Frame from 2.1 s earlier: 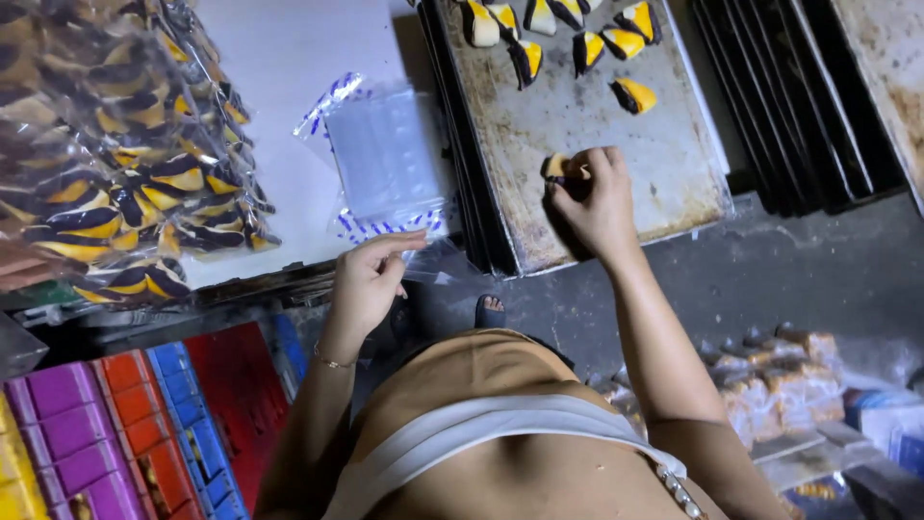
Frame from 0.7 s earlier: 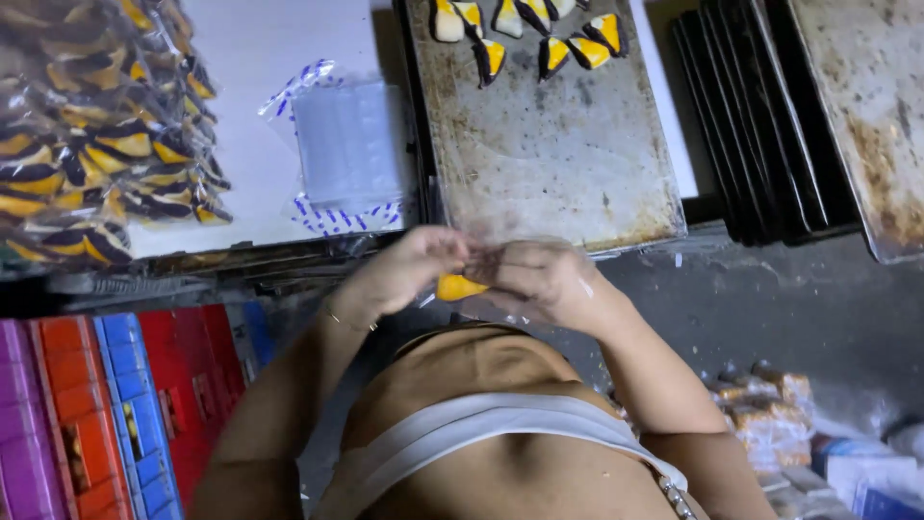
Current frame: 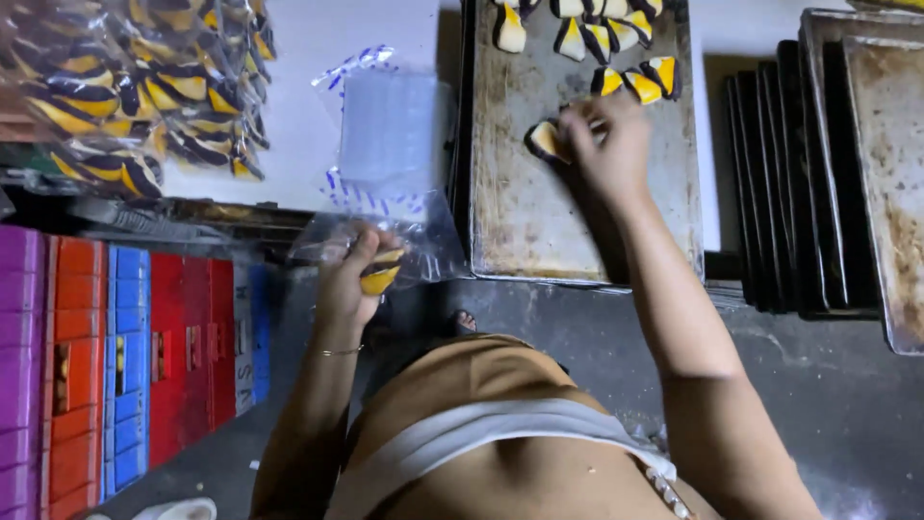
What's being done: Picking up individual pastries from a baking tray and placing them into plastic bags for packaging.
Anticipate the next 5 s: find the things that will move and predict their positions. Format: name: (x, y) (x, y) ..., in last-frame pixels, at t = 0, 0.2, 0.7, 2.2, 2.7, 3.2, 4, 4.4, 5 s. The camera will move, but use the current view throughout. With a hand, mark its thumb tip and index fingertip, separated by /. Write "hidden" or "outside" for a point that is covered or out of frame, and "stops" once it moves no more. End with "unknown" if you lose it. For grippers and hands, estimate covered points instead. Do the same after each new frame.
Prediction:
clear plastic bag: (383, 248) (402, 232) (411, 187) (449, 217) (456, 237) (290, 235) (204, 129) (191, 141) (191, 141)
clear plastic bag: hidden hidden hidden hidden hidden hidden hidden (382, 187) (419, 200)
chocolate-edged triangular pastry: (383, 260) (403, 244) (393, 214) (451, 256) hidden hidden hidden hidden hidden
chocolate-edged yellow pastry: (378, 277) (393, 261) (369, 222) (446, 275) (454, 280) (288, 260) hidden hidden hidden
chocolate-edged yellow pastry: (547, 140) (545, 146) (528, 161) (412, 212) (423, 219) (269, 237) hidden hidden hidden
chocolate-edged yellow pastry: (641, 87) (624, 86) (610, 75) (573, 152) hidden hidden hidden hidden hidden
left hand: (375, 234)/(376, 235) (394, 214)/(394, 211) (387, 172)/(393, 169) (445, 221)/(451, 208) (465, 216)/(452, 195) (256, 215)/(254, 196) (251, 166)/(245, 169) (399, 169)/(396, 169) (425, 181)/(427, 185)
right hand: (567, 117)/(576, 116) (597, 86)/(612, 83) (503, 173)/(527, 146) (573, 152)/(584, 134) (461, 259)/(460, 243) (306, 199)/(315, 205) (250, 123)/(256, 101) (327, 197)/(322, 184) (425, 195)/(438, 170)

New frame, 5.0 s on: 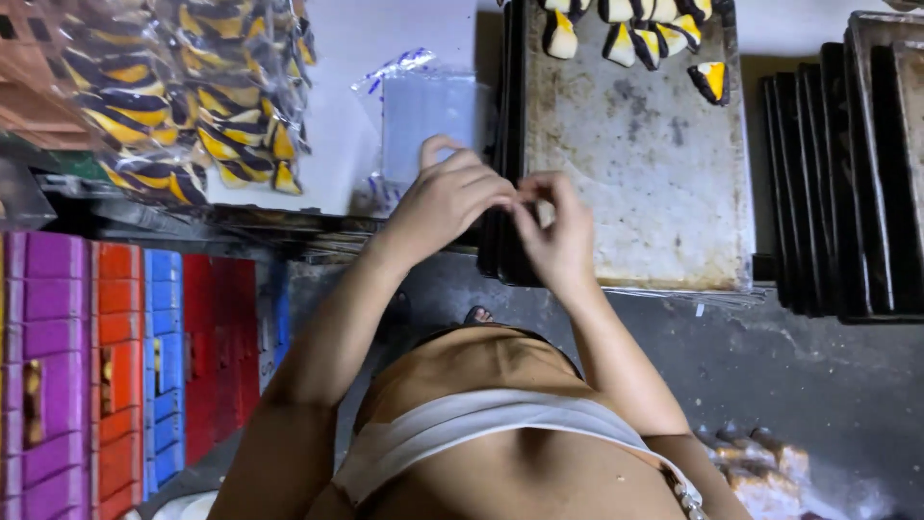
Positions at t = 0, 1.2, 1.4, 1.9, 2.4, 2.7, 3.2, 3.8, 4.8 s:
clear plastic bag: (498, 209) (450, 177) (472, 154) (538, 137) (523, 183) (477, 186) (468, 175) (519, 178) (468, 182)
chocolate-edged yellow pastry: (707, 81) (710, 65) (643, 72) (582, 141) (510, 224) (462, 227) (449, 215) (496, 205) (445, 225)
chocolate-edged triangular pastry: (560, 36) (560, 36) (560, 36) (519, 148) hidden hidden hidden hidden hidden
chocolate-edged yellow pastry: (645, 46) (645, 46) (645, 46) (645, 46) (645, 46) (646, 39) (648, 27) (514, 150) (412, 167)
left hand: (504, 190)/(504, 195) (402, 162)/(431, 151) (429, 127)/(460, 117) (597, 180)/(607, 179) (521, 181)/(524, 176) (459, 179)/(452, 179) (452, 158)/(453, 160) (511, 137)/(510, 137) (428, 167)/(440, 167)
right hand: (505, 205)/(521, 181) (679, 88)/(715, 56) (637, 83)/(656, 62) (548, 166)/(542, 155) (549, 220)/(547, 202) (626, 51)/(628, 30) (644, 46)/(664, 28) (534, 148)/(535, 130) (653, 34)/(670, 33)

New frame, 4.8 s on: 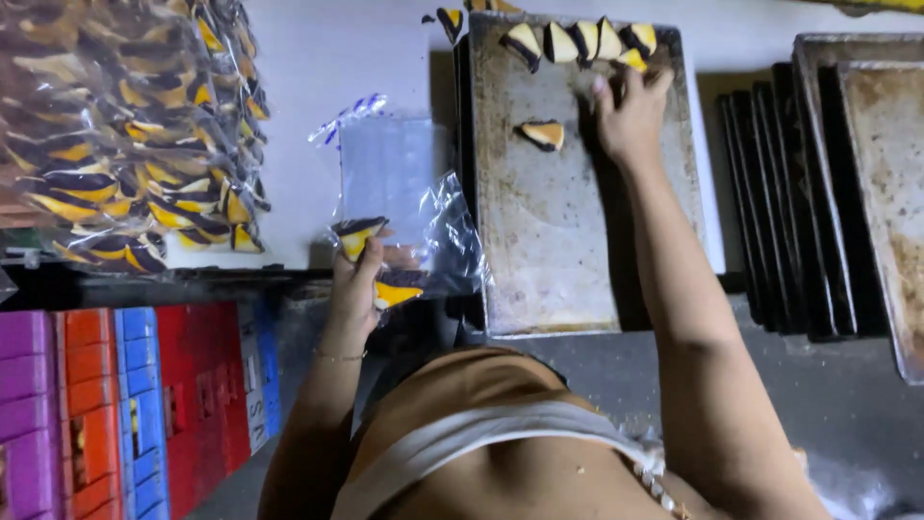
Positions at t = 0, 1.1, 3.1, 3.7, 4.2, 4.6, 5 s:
clear plastic bag: (416, 248) (483, 243) hidden hidden hidden hidden hidden
clear plastic bag: hidden hidden (352, 162) (391, 177) (456, 196) (426, 210) (386, 195)
chocolate-edged yellow pastry: (397, 290) (494, 284) hidden hidden hidden hidden hidden
chocolate-edged yellow pastry: (358, 237) (444, 231) hidden hidden hidden hidden hidden
left hand: (373, 239)/(387, 234) (477, 232)/(462, 213) outside (380, 198)/(382, 197) (368, 236)/(382, 242) (371, 237)/(377, 212) (328, 165)/(349, 164)
right hand: (595, 83)/(613, 79) (496, 254)/(502, 235) (470, 226)/(462, 227) (407, 207)/(398, 192) (413, 111)/(412, 118) (384, 108)/(386, 118) (485, 44)/(507, 31)

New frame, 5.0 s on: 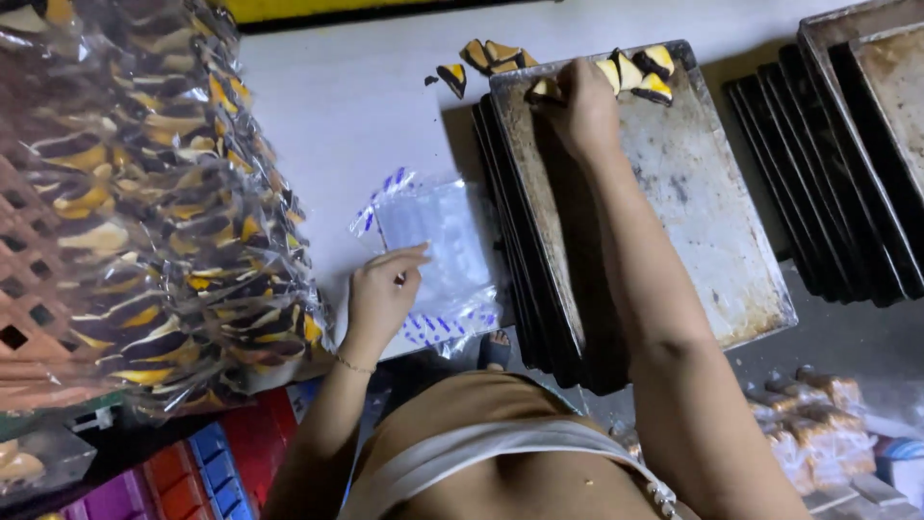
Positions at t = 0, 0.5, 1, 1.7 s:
clear plastic bag: (459, 274) (484, 303) (506, 288) (486, 288)
chocolate-edged yellow pastry: (653, 90) (651, 89) (525, 263) (465, 326)
chocolate-edged pale pastry: (546, 92) (590, 140) hidden hidden
left hand: (409, 268)/(428, 262) (439, 309)/(468, 299) (513, 292)/(522, 253) (473, 290)/(476, 281)
right hand: (526, 110)/(549, 95) (667, 106)/(677, 81) (546, 265)/(538, 250) (491, 339)/(487, 314)

